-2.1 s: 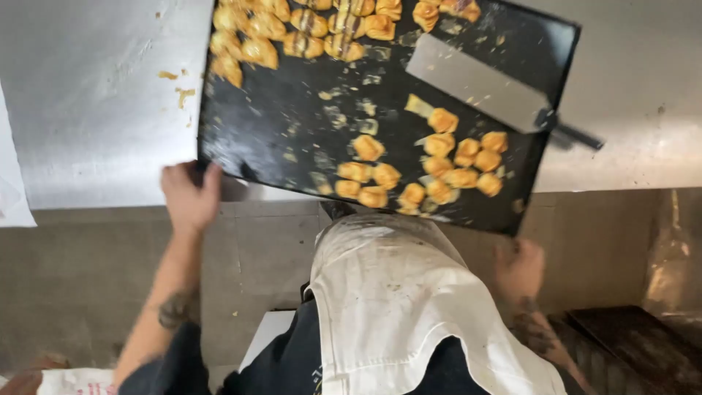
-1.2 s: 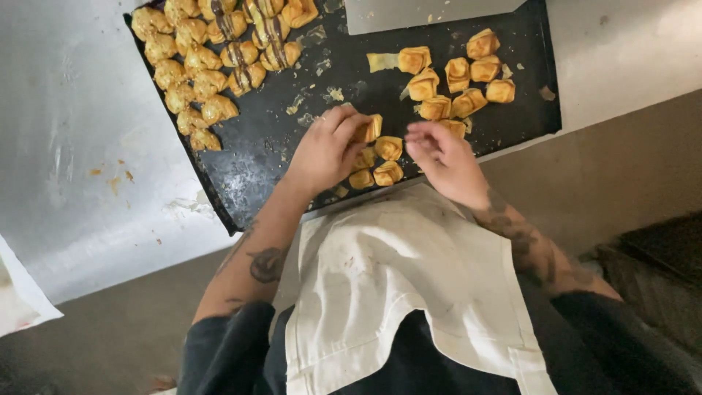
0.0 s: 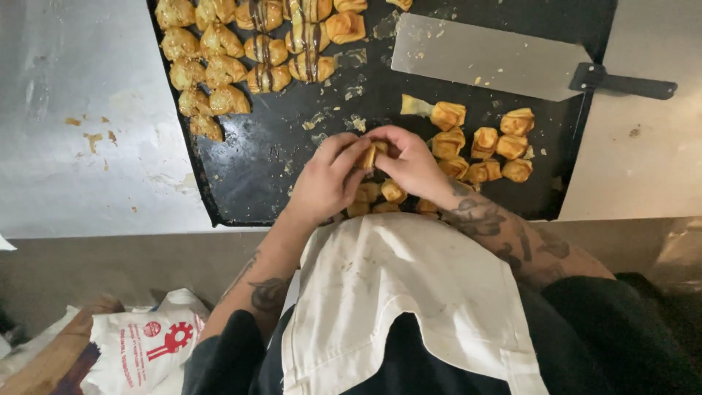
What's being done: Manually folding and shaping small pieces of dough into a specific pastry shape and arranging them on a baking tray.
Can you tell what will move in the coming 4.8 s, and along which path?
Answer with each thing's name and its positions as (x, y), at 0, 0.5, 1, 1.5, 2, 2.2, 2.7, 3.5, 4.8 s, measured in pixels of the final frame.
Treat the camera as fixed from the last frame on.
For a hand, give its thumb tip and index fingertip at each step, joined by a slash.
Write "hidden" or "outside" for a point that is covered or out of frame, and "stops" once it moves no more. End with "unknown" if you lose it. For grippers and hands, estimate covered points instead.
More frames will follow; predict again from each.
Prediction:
folded golden pastry: (372, 155) (355, 110) stops
folded golden pastry: (367, 192) (367, 192) (363, 185) (364, 184) (354, 189) (355, 186) (355, 136) stops
folded golden pastry: (394, 191) (394, 191) (394, 191) (394, 191) (394, 191) (394, 191) (394, 191) (358, 202) (367, 189)
left hand: (367, 167)/(367, 140) (361, 161)/(363, 139) (356, 195)/(358, 187) (366, 196)/(365, 173) (367, 204)/(361, 177) (359, 197)/(351, 174) (344, 154)/(339, 124) (354, 209)/(356, 194) (364, 199)/(360, 188)
right hand: (371, 154)/(366, 133) (397, 144)/(397, 123) (369, 192)/(368, 169) (369, 181)/(368, 166) (363, 188)/(358, 168) (361, 185)/(358, 163) (374, 144)/(383, 124) (372, 208)/(362, 189) (368, 202)/(368, 177)

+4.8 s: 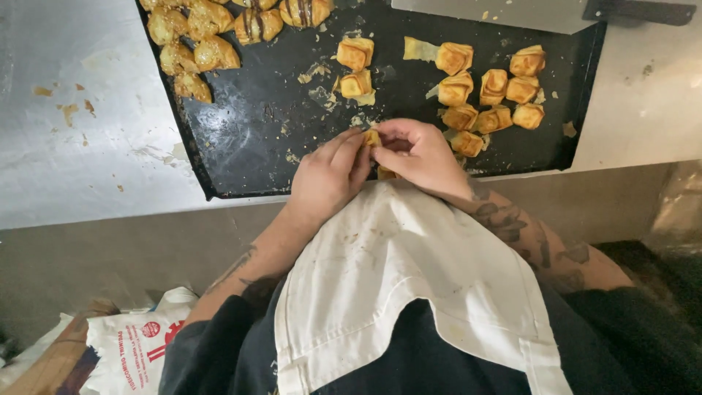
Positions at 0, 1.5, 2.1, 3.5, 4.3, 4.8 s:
folded golden pastry: (372, 138) (348, 109) stops
folded golden pastry: hidden (397, 170) (404, 176) (385, 152) (354, 133) (354, 133)
folded golden pastry: (385, 172) (385, 172) (385, 172) (385, 172) (385, 172) (428, 173)
left hand: (370, 149)/(365, 136) (420, 166)/(416, 134) (417, 189)/(412, 163) (380, 175)/(382, 144) (372, 165)/(370, 151) (422, 186)/(433, 168)
right hand: (374, 153)/(372, 128) (463, 142)/(454, 128) (415, 165)/(405, 150) (386, 159)/(383, 126) (441, 155)/(453, 131) (438, 184)/(437, 151)

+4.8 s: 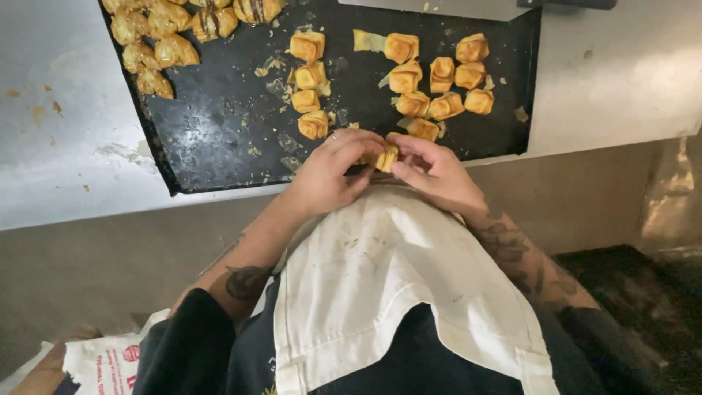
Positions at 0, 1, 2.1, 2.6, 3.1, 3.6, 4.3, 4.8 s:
folded golden pastry: (383, 158) (367, 176) (313, 150) stops
folded golden pastry: (401, 47) (401, 47) (401, 47) (459, 82) (519, 105) (458, 131) (352, 41) (337, 32)
left hand: (378, 170)/(385, 152) (374, 194)/(365, 164) (327, 52)/(329, 33) (445, 98)/(465, 61) (475, 121)/(482, 105) (463, 145)/(474, 115) (355, 59)/(349, 28) (408, 87)/(417, 72)
right hand: (393, 168)/(393, 139) (378, 183)/(361, 152) (552, 222)/(495, 198) (522, 118)/(504, 97) (526, 114)/(538, 90) (469, 126)/(467, 109) (429, 88)/(429, 75) (486, 88)/(473, 86)

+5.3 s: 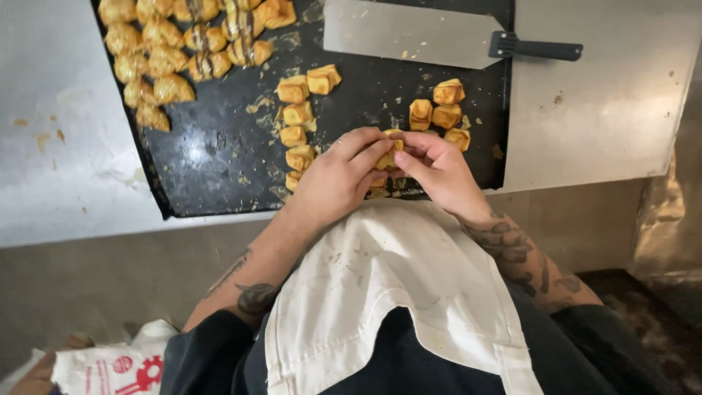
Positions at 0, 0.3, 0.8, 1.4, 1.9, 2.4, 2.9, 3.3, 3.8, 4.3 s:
folded golden pastry: (388, 154) (372, 156) (336, 103) (326, 103) stops
folded golden pastry: (394, 139) (394, 139) (394, 139) (397, 143) (384, 172) (338, 146) (328, 130) stops
folded golden pastry: (378, 178) (378, 178) (378, 178) (378, 178) (378, 178) (378, 178) (381, 181) (403, 185) (391, 197) (368, 198)
left hand: (384, 169)/(390, 142) (369, 166)/(362, 136) (344, 120)/(332, 98) (389, 150)/(400, 128) (391, 187)/(387, 161) (344, 159)/(334, 134) (378, 196)/(388, 166) (420, 213)/(402, 164) (398, 214)/(396, 180) (374, 215)/(371, 182)
right hand: (395, 152)/(388, 134) (389, 163)/(386, 141) (424, 145)/(424, 128) (449, 171)/(446, 157) (395, 165)/(388, 147) (377, 159)/(374, 135) (451, 178)/(471, 148) (415, 189)/(407, 168) (398, 194)/(389, 186) (373, 193)/(367, 186)

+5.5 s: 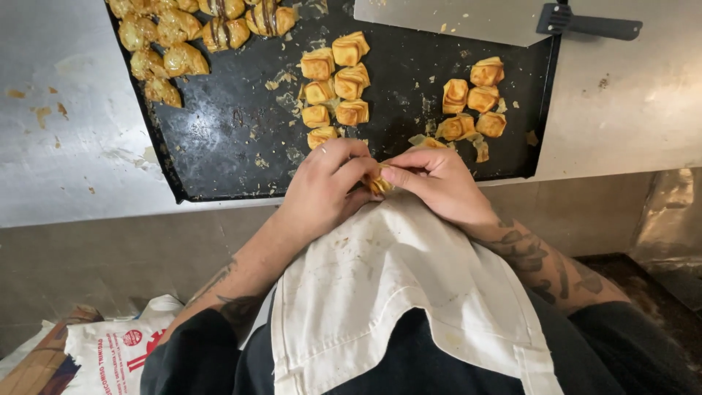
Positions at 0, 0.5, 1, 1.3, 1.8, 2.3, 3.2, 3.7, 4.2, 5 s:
folded golden pastry: (380, 182) (378, 183) (389, 172) (387, 173) (355, 142) (353, 137) stops
folded golden pastry: (431, 144) (431, 144) (431, 144) (431, 144) (431, 144) (441, 152) (444, 188) (358, 171) (356, 163) (356, 163)
folded golden pastry: (456, 127) (456, 127) (456, 127) (456, 127) (456, 127) (456, 127) (456, 127) (456, 127) (468, 122) (500, 153)
left hand: (382, 188)/(376, 167) (385, 198)/(367, 180) (393, 190)/(384, 160) (381, 186)/(382, 158) (357, 154)/(347, 128) (430, 164)/(439, 140) (457, 207)/(446, 174) (364, 181)/(356, 167) (452, 147)/(464, 118) (507, 171)/(510, 137)
right hand: (383, 172)/(377, 167) (388, 171)/(380, 172) (401, 161)/(392, 157) (404, 164)/(393, 162) (409, 178)/(407, 166) (492, 194)/(486, 182) (459, 180)/(446, 170) (419, 198)/(413, 184) (479, 209)/(488, 181) (512, 148)/(499, 136)

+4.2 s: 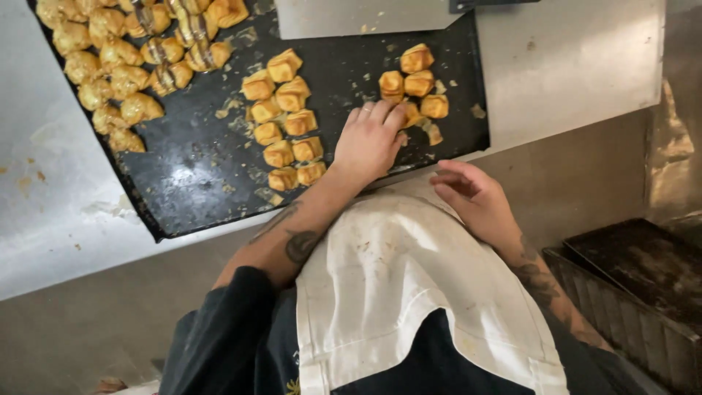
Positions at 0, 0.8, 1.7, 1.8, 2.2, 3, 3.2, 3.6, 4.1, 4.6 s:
folded golden pastry: (408, 113) (434, 132) (320, 60) stops
folded golden pastry: (392, 86) (392, 86) (398, 98) (398, 95) (424, 139) (338, 88) (335, 88) (329, 88) stops
folded golden pastry: (419, 82) (419, 82) (419, 82) (419, 82) (419, 82) (419, 82) (419, 82) (430, 91) (407, 128) (378, 120)
left hand: (401, 139)/(401, 110) (442, 146)/(433, 113) (401, 100)/(404, 83) (400, 113)/(400, 88) (431, 159)/(430, 119) (346, 100)/(333, 77) (384, 98)/(375, 90) (434, 103)/(432, 76) (419, 142)/(411, 109) (379, 125)/(361, 94)
right hand: (435, 191)/(438, 163) (443, 124)/(432, 116) (458, 135)/(456, 124) (458, 136)/(455, 124) (432, 135)/(424, 125) (413, 133)/(404, 123) (446, 136)/(448, 117) (474, 128)/(478, 109) (418, 124)/(406, 109) (385, 127)/(379, 108)

